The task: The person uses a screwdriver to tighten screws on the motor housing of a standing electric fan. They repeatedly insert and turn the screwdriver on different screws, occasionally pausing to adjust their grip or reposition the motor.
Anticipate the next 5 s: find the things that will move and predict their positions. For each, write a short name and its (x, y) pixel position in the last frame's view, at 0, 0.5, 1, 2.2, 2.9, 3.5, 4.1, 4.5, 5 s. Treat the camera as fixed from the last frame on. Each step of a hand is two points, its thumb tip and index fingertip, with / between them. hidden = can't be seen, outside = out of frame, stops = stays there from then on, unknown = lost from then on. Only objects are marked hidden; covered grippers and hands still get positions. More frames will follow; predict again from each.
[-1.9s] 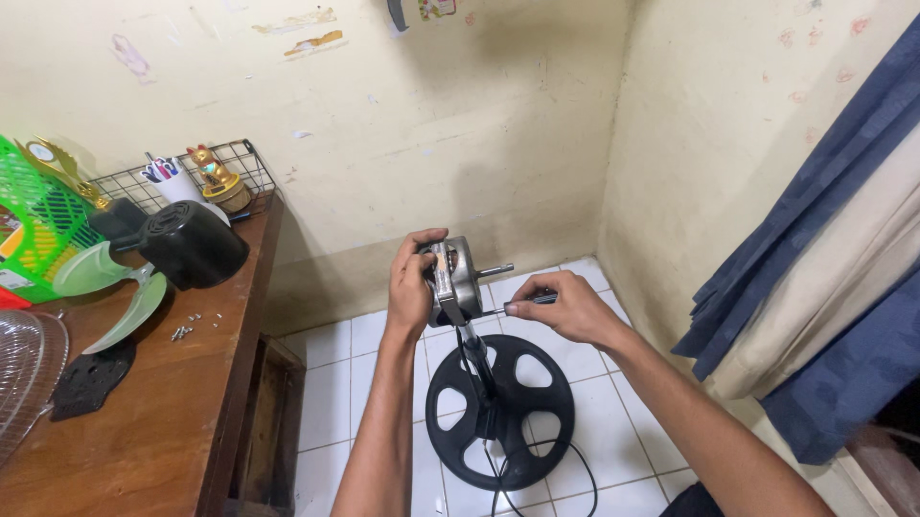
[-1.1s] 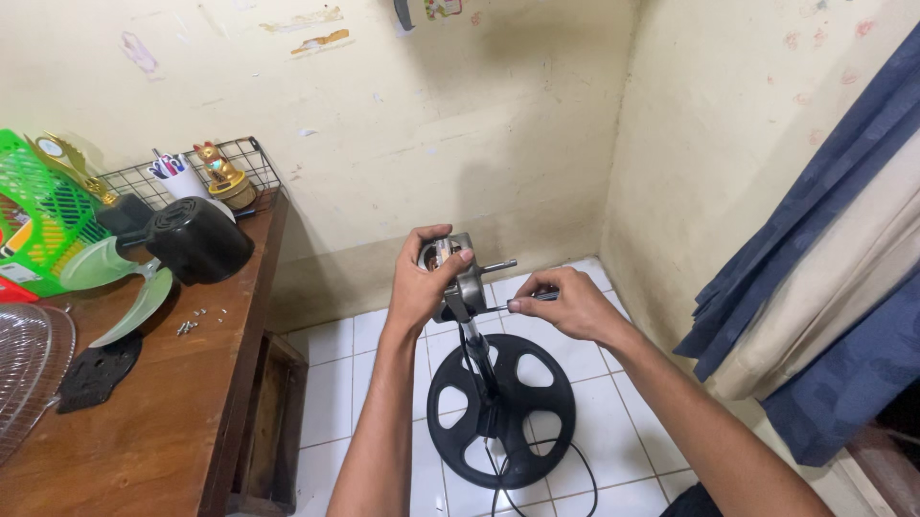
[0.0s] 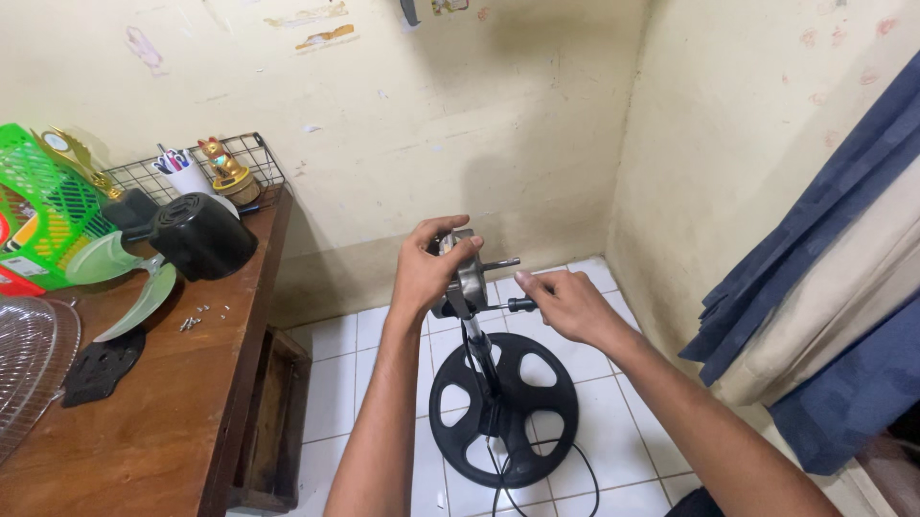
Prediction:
right hand: (518, 279)/(539, 313) (514, 309)/(522, 303) (514, 310)/(524, 315) (516, 296)/(530, 317) (530, 282)/(541, 307) (525, 314)/(531, 304) (524, 303)/(536, 316) (523, 317)/(528, 304) (519, 305)/(528, 312)

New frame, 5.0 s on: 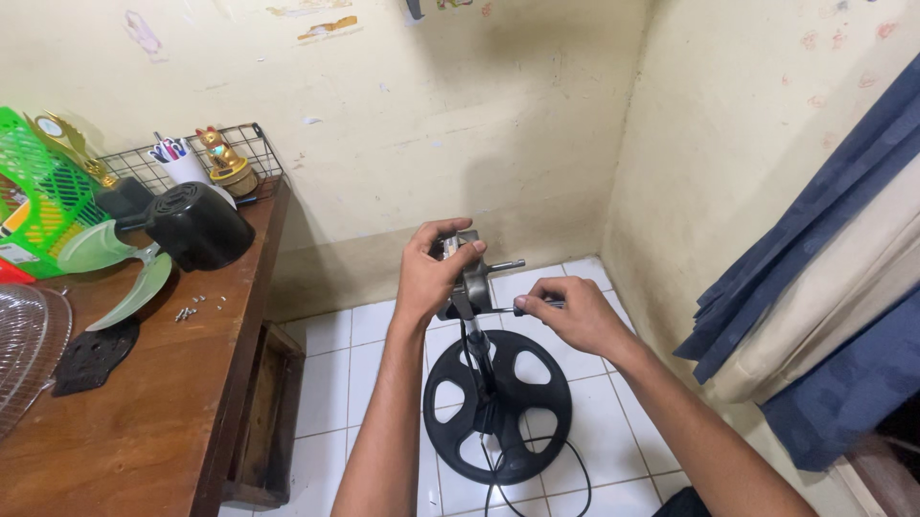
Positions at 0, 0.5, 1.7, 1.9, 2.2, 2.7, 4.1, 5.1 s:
black-handled screwdriver: (525, 307) (526, 309) (525, 308) (527, 306) (528, 314) (527, 309) (511, 291) (519, 292)
left hand: (479, 246)/(469, 226) (479, 248)/(468, 228) (477, 250)/(467, 231) (479, 252)/(469, 232) (481, 252)/(471, 232) (480, 254)/(468, 234) (404, 294)/(411, 285) (450, 305)/(457, 303)
right hand: (518, 301)/(527, 309) (527, 285)/(534, 313) (519, 313)/(529, 313) (520, 309)/(525, 306) (526, 299)/(544, 324) (522, 299)/(526, 302) (508, 279)/(521, 296) (519, 266)/(529, 293)

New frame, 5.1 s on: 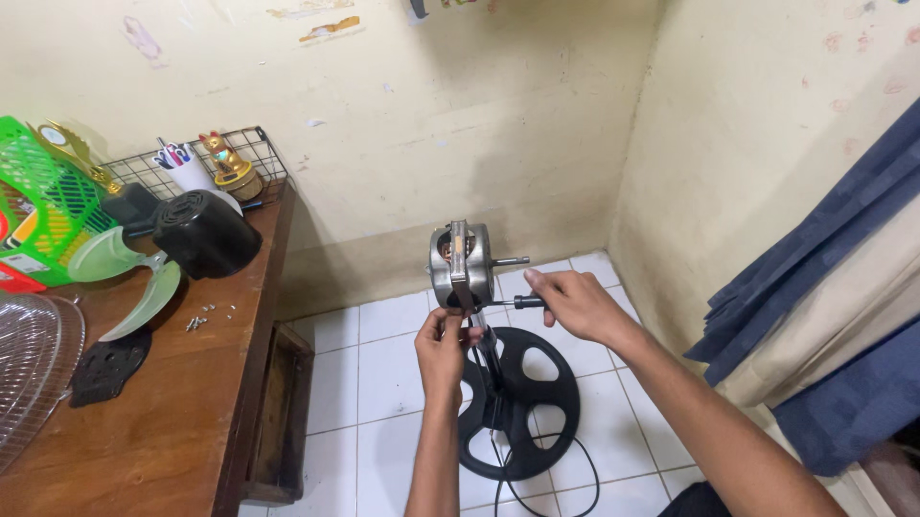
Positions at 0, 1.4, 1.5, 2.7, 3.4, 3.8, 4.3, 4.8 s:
right hand: (527, 275)/(537, 302) (515, 287)/(522, 293) (517, 285)/(531, 316) (515, 313)/(516, 295) (513, 308)/(516, 295) (512, 287)/(527, 306) (507, 298)/(516, 288) (513, 309)/(517, 297)

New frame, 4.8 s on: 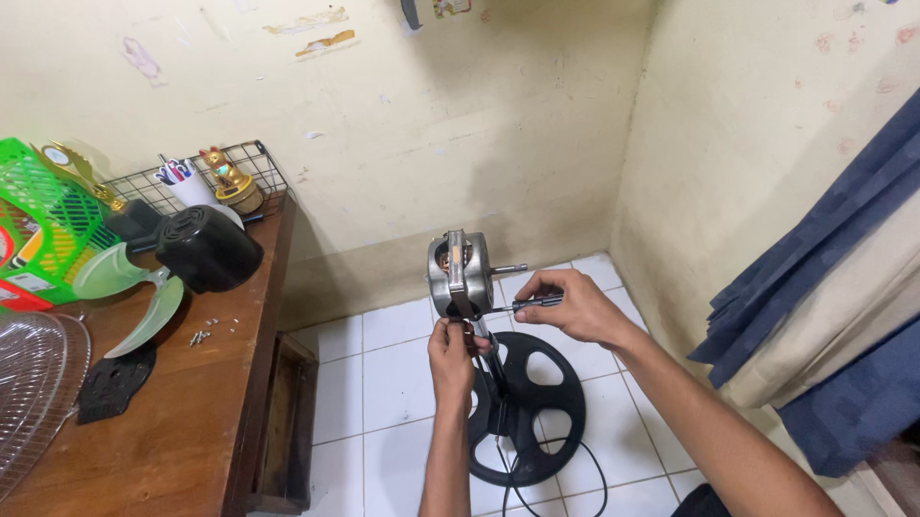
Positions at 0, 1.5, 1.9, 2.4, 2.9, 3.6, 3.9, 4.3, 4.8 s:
black-handled screwdriver: (526, 303) (534, 318) (548, 340) (537, 415) (524, 435) (566, 416) (557, 430) (566, 423) (559, 331)
small metal nut: hidden hidden hidden (489, 421) (504, 449) (503, 443) (502, 443) (506, 449) hidden
left hand: (455, 320)/(469, 325) (447, 322)/(464, 323) (437, 353)/(449, 352) (486, 425)/(489, 416) (499, 450)/(505, 438) (502, 448)/(504, 436) (501, 451)/(504, 439) (508, 457)/(507, 443) (457, 366)/(463, 359)
right hand: (519, 316)/(523, 305) (523, 322)/(527, 313) (545, 343)/(542, 340) (551, 413)/(520, 413) (538, 459)/(525, 427) (549, 449)/(529, 439) (560, 456)/(536, 449) (561, 463)/(539, 464) (515, 351)/(508, 344)

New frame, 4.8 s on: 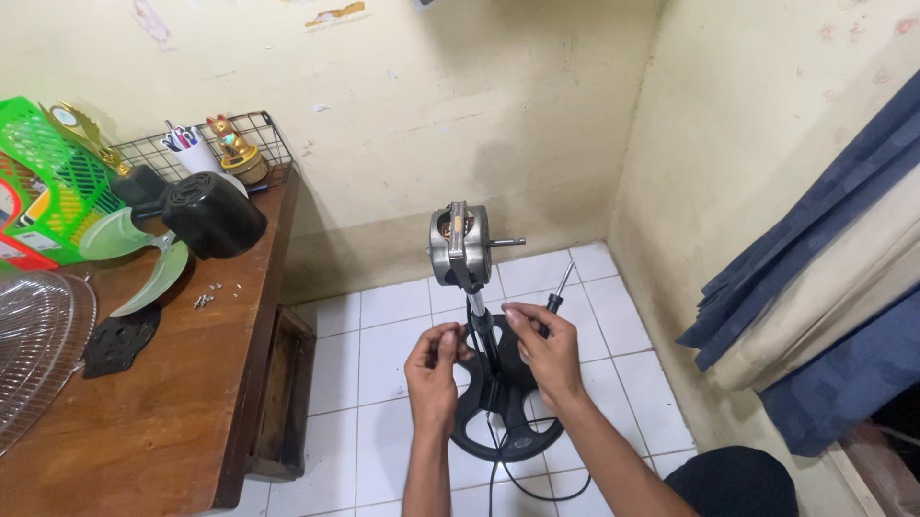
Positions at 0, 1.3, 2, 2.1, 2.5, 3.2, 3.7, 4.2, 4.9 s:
black-handled screwdriver: (553, 302) (553, 293) (567, 388) (570, 391) (579, 403) (575, 407) (578, 410) (577, 397) (566, 378)
long silver screw: hidden (500, 298) (504, 424) (504, 428) (507, 438) (512, 443) (508, 444) (509, 430) (502, 416)
left hand: (453, 333)/(459, 327) (449, 321)/(452, 312) (490, 427)/(494, 414) (490, 433)/(493, 421) (497, 444)/(499, 432) (501, 450)/(503, 436) (490, 441)/(495, 431) (502, 442)/(498, 422) (490, 422)/(493, 413)
right hand: (511, 319)/(504, 313) (512, 301)/(508, 298) (518, 428)/(513, 422) (518, 433)/(515, 427) (522, 442)/(522, 439) (527, 439)/(528, 443) (525, 440)/(525, 446) (524, 429)/(526, 431) (515, 413)/(517, 415)

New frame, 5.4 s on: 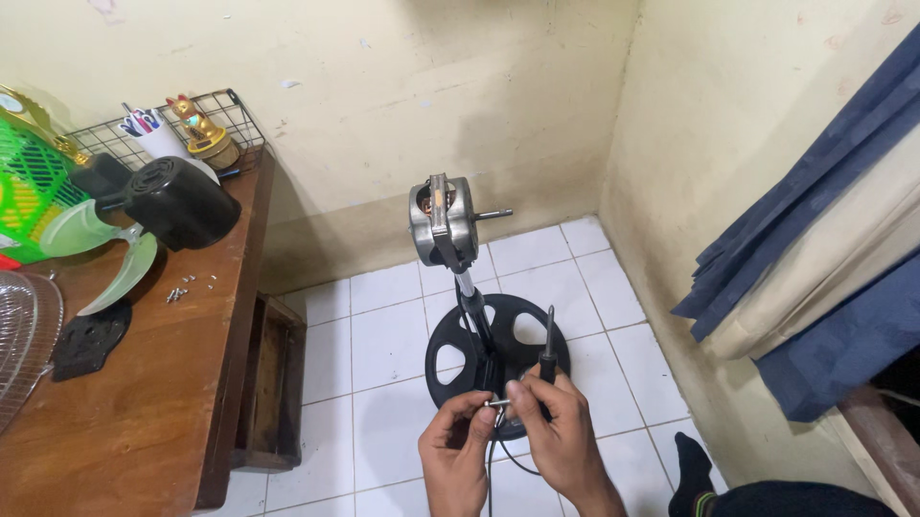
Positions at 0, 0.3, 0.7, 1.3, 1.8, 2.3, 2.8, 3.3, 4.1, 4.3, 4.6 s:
black-handled screwdriver: (548, 359) (564, 369) (555, 379) (561, 380) (556, 381) stops
long silver screw: (499, 404) (504, 395) (499, 407) (498, 407) (495, 408) (496, 416) (495, 420) (496, 419) (499, 420) (500, 423) (505, 427)
left hand: (491, 409)/(490, 397) (493, 403)/(492, 388) (487, 408)/(484, 396) (490, 426)/(479, 398) (491, 417)/(490, 404) (477, 420)/(480, 400) (495, 425)/(493, 413) (499, 426)/(494, 413) (497, 430)/(490, 415) (499, 433)/(493, 420) (505, 438)/(499, 425)
right hand: (512, 384)/(512, 408) (508, 407)/(506, 386) (502, 413)/(502, 401) (505, 411)/(506, 400) (506, 412)/(506, 403) (510, 415)/(509, 408) (506, 419)/(508, 414) (508, 417)/(510, 408) (507, 424)/(507, 412) (510, 419)/(514, 410) (514, 415)/(517, 418)

